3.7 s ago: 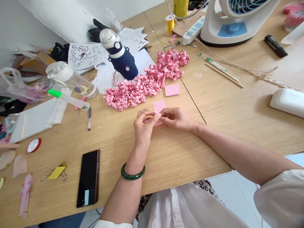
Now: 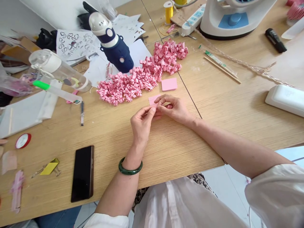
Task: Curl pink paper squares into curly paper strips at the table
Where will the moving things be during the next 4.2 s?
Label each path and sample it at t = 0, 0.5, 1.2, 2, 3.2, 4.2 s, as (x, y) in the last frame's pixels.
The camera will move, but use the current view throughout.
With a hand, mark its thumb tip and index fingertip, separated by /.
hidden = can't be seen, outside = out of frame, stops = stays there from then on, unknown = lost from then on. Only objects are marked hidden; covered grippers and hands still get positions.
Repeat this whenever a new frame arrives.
pink paper square cut into strips: (161, 111) (163, 101) (166, 100) (166, 101) (165, 101) (162, 103)

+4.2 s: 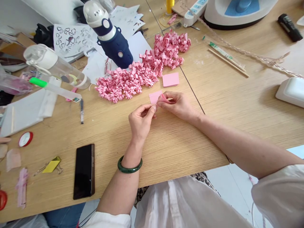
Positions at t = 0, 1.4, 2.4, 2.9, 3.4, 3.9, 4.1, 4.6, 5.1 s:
pink paper square cut into strips: (163, 99) (163, 100) (158, 105) (157, 107) (157, 107) stops
left hand: (156, 105)/(156, 106) (154, 104)/(156, 105) (150, 102)/(150, 107) (151, 103)/(150, 108) (153, 104)/(149, 109) (152, 104)/(148, 107) (152, 103)/(148, 107) (153, 104)/(147, 108) (154, 105)/(142, 104)
right hand: (154, 104)/(164, 105) (153, 105)/(161, 106) (156, 96)/(163, 105) (155, 98)/(162, 105) (155, 99)/(161, 106) (154, 99)/(162, 106) (155, 99)/(161, 106) stops

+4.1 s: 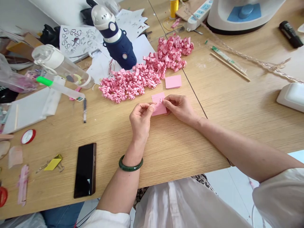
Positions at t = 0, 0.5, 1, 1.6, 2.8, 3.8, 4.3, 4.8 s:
left hand: (155, 104)/(151, 108) (155, 105)/(149, 108) (157, 106)/(144, 104) (159, 108)/(146, 104) (145, 100)/(145, 99) (157, 104)/(159, 107) (157, 104)/(157, 109) (156, 106)/(155, 111)

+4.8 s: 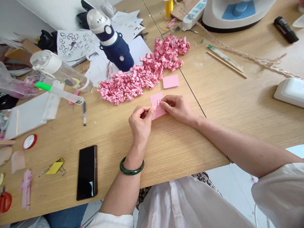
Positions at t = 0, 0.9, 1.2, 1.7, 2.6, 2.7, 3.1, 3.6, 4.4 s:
pink paper square cut into strips: (159, 111) (158, 114) (158, 113) (156, 114) (158, 112) (158, 112) (158, 113) (155, 113) (150, 114)
right hand: (160, 103)/(162, 108) (157, 105)/(159, 110) (157, 107)/(158, 111) (156, 108)/(158, 112) (159, 105)/(160, 109) (159, 106)/(160, 109) (158, 106)/(160, 111) (158, 108)/(158, 111) (156, 112)/(157, 115)

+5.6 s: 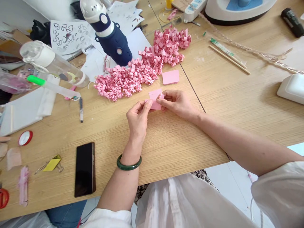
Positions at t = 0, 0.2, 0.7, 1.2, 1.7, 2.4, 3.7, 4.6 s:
pink paper square cut into strips: (156, 104) (155, 105) (157, 107) (159, 106) (161, 108) (161, 107) (163, 110) (164, 111)
left hand: (151, 100)/(153, 102) (149, 99)/(151, 101) (150, 100)/(152, 102) (152, 99)/(153, 101) (155, 102)/(155, 104) (154, 102)/(157, 103) (155, 101)/(156, 105) (158, 103)/(156, 107)

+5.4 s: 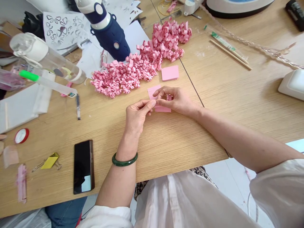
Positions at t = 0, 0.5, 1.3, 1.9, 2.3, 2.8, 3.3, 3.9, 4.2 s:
pink paper square cut into strips: (162, 108) (162, 107) (158, 102) (155, 99) (155, 99) (164, 95) (165, 93) stops
left hand: (158, 101)/(155, 102) (158, 101)/(154, 102) (152, 98)/(148, 101) (148, 96)/(144, 99) (148, 95)/(144, 98) (155, 97)/(152, 101) (153, 97)/(153, 97) (155, 100)/(156, 99) (156, 99)/(157, 100)
right hand: (155, 101)/(161, 103) (154, 101)/(159, 103) (158, 90)/(157, 86) (154, 94)/(158, 101) (152, 95)/(158, 101) (151, 100)/(155, 100) (152, 95)/(159, 99) (154, 96)/(158, 99) (155, 97)/(159, 99)

